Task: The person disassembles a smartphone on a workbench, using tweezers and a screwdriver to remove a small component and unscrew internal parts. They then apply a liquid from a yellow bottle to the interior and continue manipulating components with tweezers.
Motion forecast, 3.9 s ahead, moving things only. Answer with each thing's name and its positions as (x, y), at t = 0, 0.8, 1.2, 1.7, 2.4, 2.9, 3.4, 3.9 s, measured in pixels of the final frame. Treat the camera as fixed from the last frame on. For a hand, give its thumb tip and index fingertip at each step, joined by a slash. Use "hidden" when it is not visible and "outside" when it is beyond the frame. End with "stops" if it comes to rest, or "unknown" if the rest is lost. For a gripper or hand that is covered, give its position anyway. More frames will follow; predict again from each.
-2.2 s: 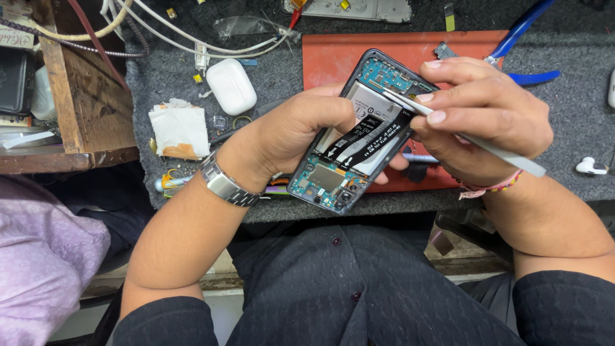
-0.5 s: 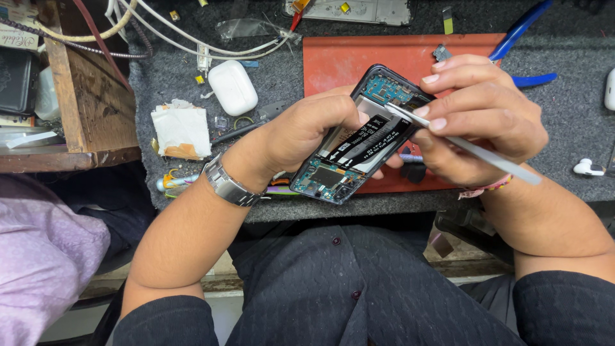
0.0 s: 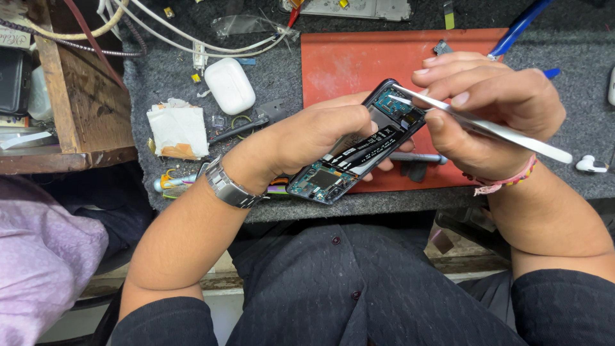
opened smartphone: (359, 144) (360, 153) (362, 139) (360, 148) (356, 150) (358, 139) (347, 134) (336, 135)
metal tweezers: (480, 126) (482, 98) (504, 99) (523, 111) (527, 112) (514, 121) (506, 101) (425, 68)
left hand: (370, 123)/(409, 113) (373, 136)/(414, 116) (362, 118)/(411, 116) (366, 138)/(410, 136) (359, 159)/(408, 151) (365, 124)/(408, 114) (369, 109)/(397, 112) (364, 103)/(368, 120)
right hand: (430, 109)/(469, 91) (436, 99)/(461, 83) (453, 94)/(481, 77) (455, 113)/(484, 92) (459, 120)/(476, 104) (440, 111)/(467, 94) (468, 84)/(463, 85) (410, 78)/(435, 87)

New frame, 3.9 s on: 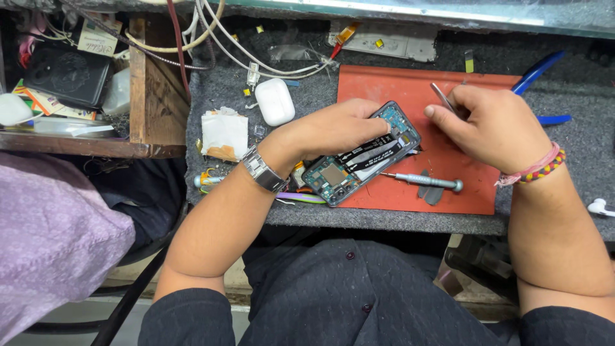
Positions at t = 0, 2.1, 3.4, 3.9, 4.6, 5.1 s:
opened smartphone: (361, 155) (336, 161) (356, 90) (309, 47) (315, 56) (314, 57)
metal tweezers: (447, 103) (446, 116) stops
yellow needle-tip bottle: hidden hidden (441, 142) (430, 163) (419, 170) (419, 167)
left hand: (389, 129)/(391, 145) (366, 129)/(390, 108) (403, 141)/(413, 53) (319, 65)/(358, 6) (322, 68)/(364, 12) (321, 68)/(363, 15)

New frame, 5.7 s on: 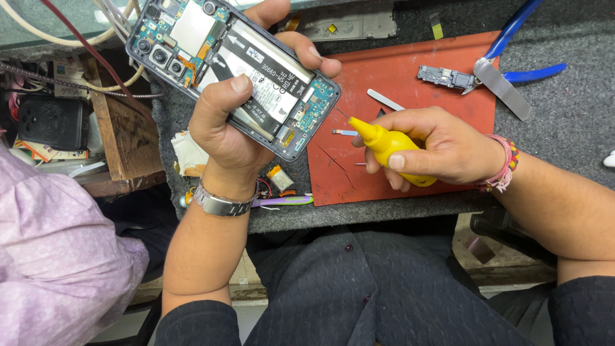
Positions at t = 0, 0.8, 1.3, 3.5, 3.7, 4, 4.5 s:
opened smartphone: (234, 72) (225, 68) (228, 76) (239, 69) (245, 73) (255, 75) (294, 82)
left hand: (240, 84)/(283, 19) (251, 99)/(282, 31) (262, 103)/(289, 56) (263, 83)/(280, 16) (281, 87)/(280, 18) (300, 93)/(292, 23) (334, 99)/(323, 40)

